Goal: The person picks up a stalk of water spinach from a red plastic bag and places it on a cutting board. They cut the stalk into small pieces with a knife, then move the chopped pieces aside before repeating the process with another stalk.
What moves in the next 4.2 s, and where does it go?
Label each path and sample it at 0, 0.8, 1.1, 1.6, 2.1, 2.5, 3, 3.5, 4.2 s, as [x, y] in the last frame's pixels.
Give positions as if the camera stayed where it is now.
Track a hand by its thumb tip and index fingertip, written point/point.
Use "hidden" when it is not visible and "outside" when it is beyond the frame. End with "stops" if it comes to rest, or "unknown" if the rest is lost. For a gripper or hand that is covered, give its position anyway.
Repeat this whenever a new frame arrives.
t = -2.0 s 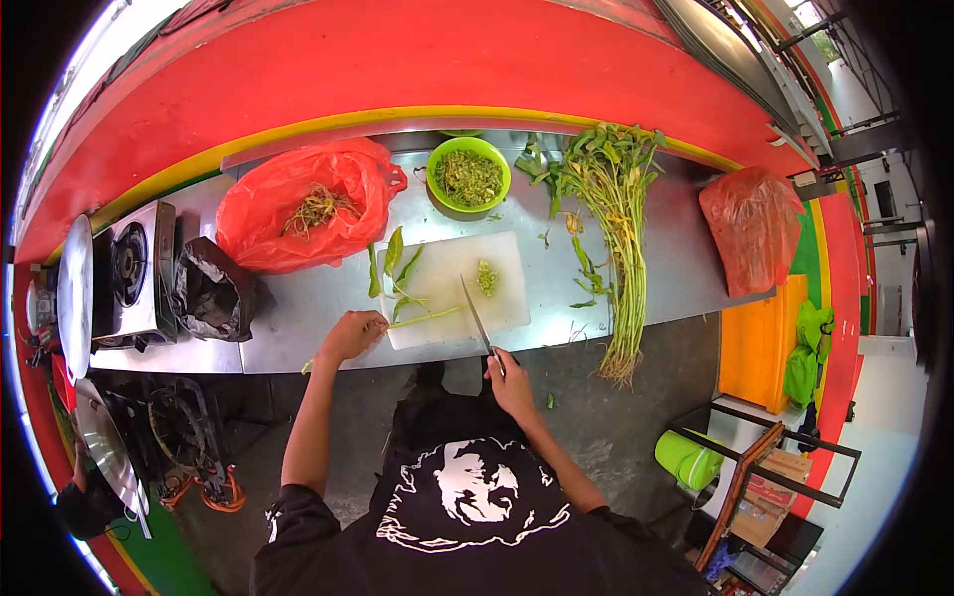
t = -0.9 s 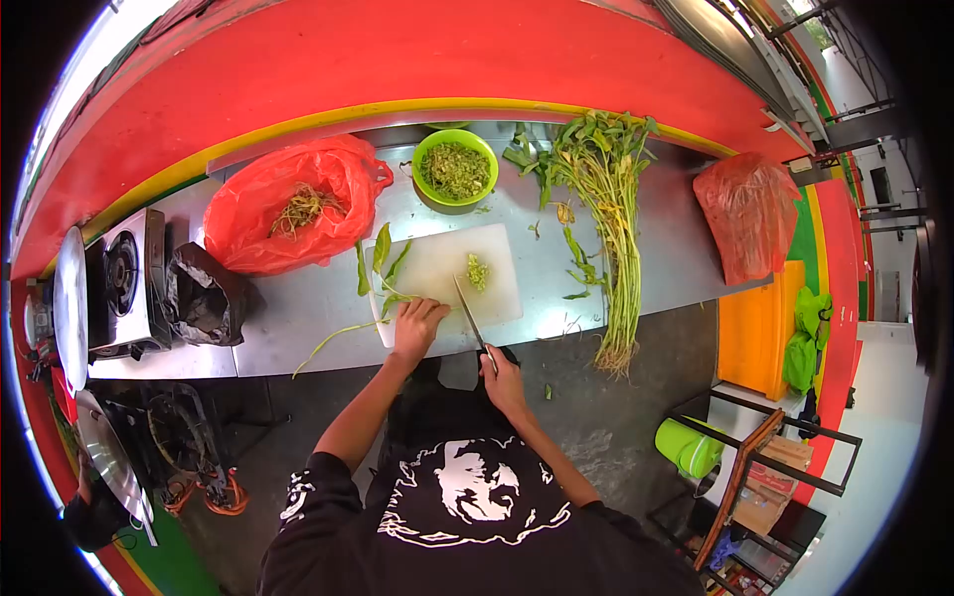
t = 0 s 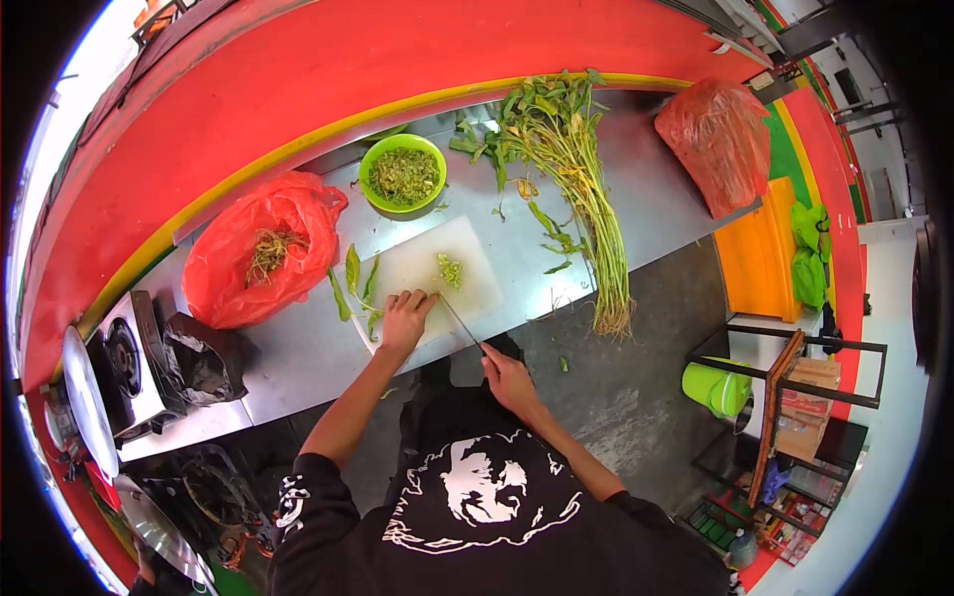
kitchen knife: [467, 329] [464, 327] [465, 326] [462, 321] [455, 311] [458, 316] [453, 309] [447, 305] [441, 296]
right hand: [485, 356]/[483, 343] [482, 355]/[480, 341] [483, 354]/[481, 341] [482, 353]/[482, 340] [472, 336]/[471, 321] [474, 345]/[473, 329] [466, 335]/[466, 318] [461, 329]/[460, 311] [453, 319]/[453, 302]

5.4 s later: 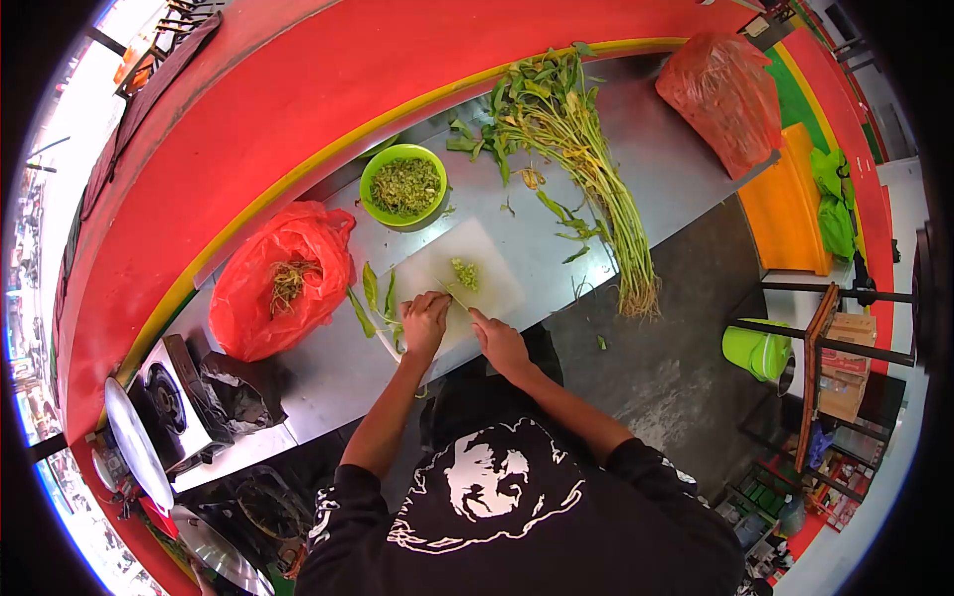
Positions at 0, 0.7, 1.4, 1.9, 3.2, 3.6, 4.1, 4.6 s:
single water spinach stalk: [417, 338] [417, 336] [417, 337] [417, 337] [417, 340] [390, 359] [267, 400] [369, 346]
left hand: [447, 299]/[448, 296] [446, 299]/[447, 296] [443, 300]/[446, 295] [439, 303]/[446, 292] [438, 310]/[445, 292] [397, 312]/[398, 306] [233, 365]/[226, 354] [439, 309]/[441, 302]

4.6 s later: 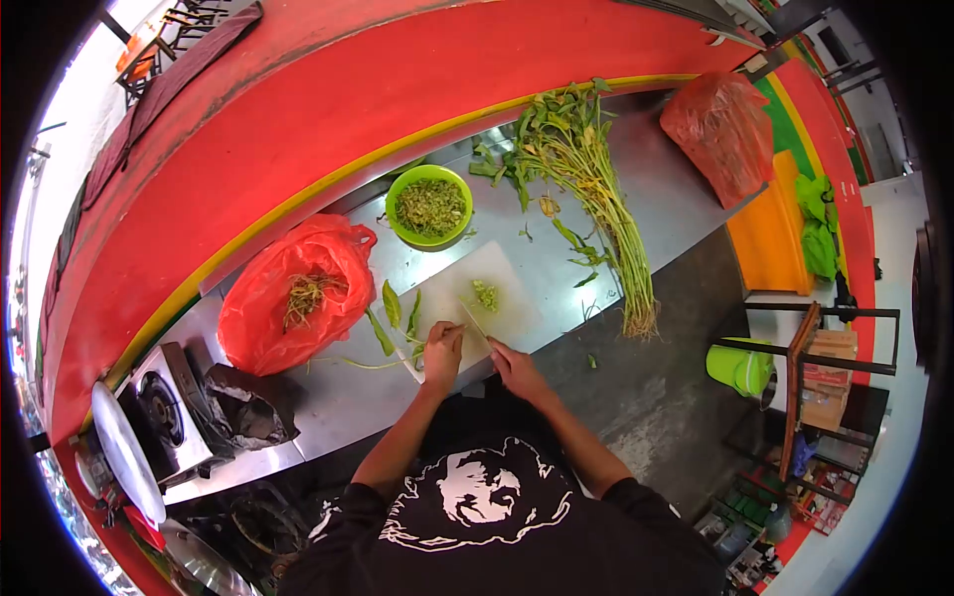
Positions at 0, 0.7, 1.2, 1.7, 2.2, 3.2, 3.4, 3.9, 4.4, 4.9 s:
kitchen knife: [477, 326] [491, 342] [493, 341] [494, 341] [486, 328] [482, 326] [486, 330] [479, 326] stops
single water spinach stalk: [391, 364] [395, 373] [397, 371] [401, 372] [405, 377] stops
right hand: [494, 351]/[488, 332] [510, 371]/[503, 351] [512, 369]/[507, 348] [513, 368]/[509, 351] [501, 348]/[495, 331] [496, 347]/[492, 329] [499, 351]/[494, 333] [493, 348]/[489, 331] [491, 343]/[487, 325] [488, 341]/[485, 323]

